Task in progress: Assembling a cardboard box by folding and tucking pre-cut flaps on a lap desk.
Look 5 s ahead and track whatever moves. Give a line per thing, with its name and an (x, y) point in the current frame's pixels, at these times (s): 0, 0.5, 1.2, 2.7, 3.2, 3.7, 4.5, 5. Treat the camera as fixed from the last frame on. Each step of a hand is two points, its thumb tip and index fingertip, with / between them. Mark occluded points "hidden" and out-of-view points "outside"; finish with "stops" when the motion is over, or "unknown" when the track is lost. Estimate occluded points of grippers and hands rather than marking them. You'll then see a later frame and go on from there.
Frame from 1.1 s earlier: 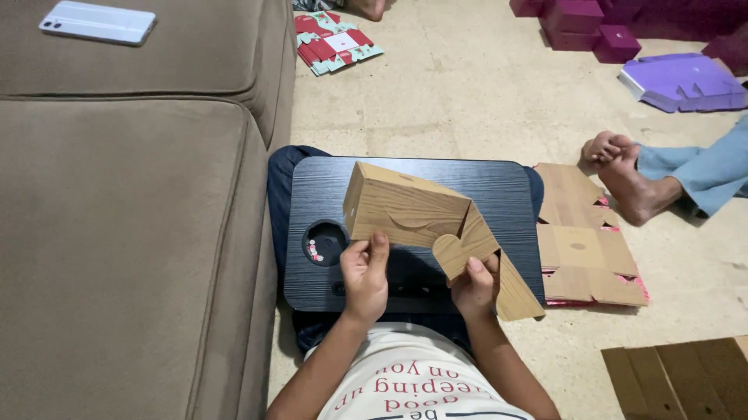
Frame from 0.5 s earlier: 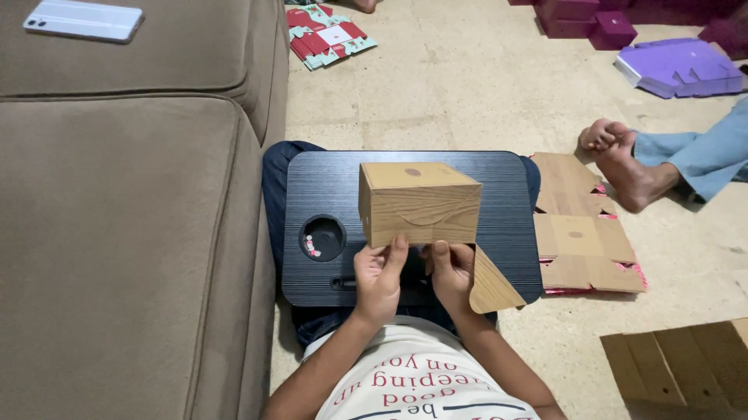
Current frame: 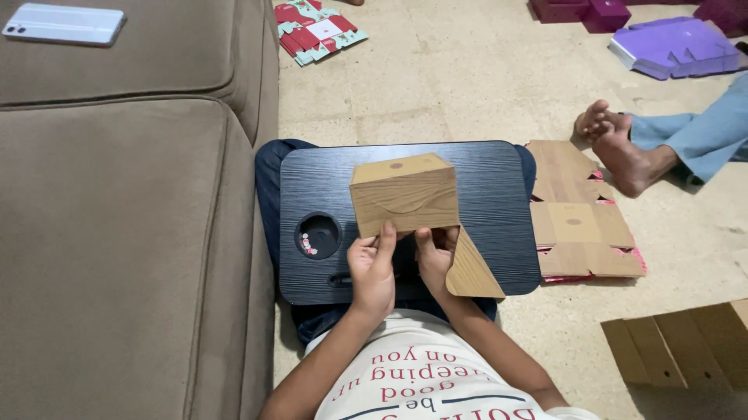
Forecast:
brown wood-grain cardboard box: (409, 203) (425, 199) (418, 199) (415, 215) (410, 201) stops
left hand: (392, 221)/(394, 220) (418, 284)/(416, 243) (397, 258)/(340, 202) (389, 229)/(378, 233) (397, 235)/(389, 240) (363, 204)/(351, 192) (371, 213)/(353, 189) (369, 126)/(363, 115)
right hand: (416, 224)/(437, 221) (427, 210)/(425, 211) (449, 182)/(438, 194) (438, 222)/(444, 206) (415, 237)/(412, 223) (436, 209)/(432, 207) (451, 203)/(454, 189) (465, 130)/(454, 122)

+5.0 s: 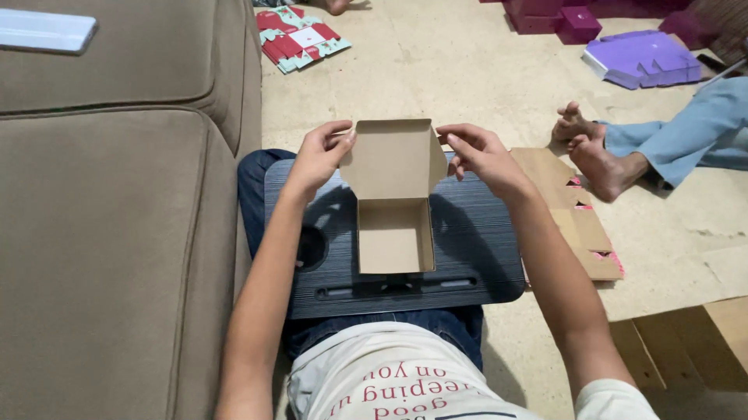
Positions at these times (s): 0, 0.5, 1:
left hand: (354, 133)/(348, 122) (359, 156)/(355, 128) (356, 208)/(357, 187)
right hand: (449, 137)/(438, 129) (441, 176)/(442, 132) (431, 218)/(419, 191)

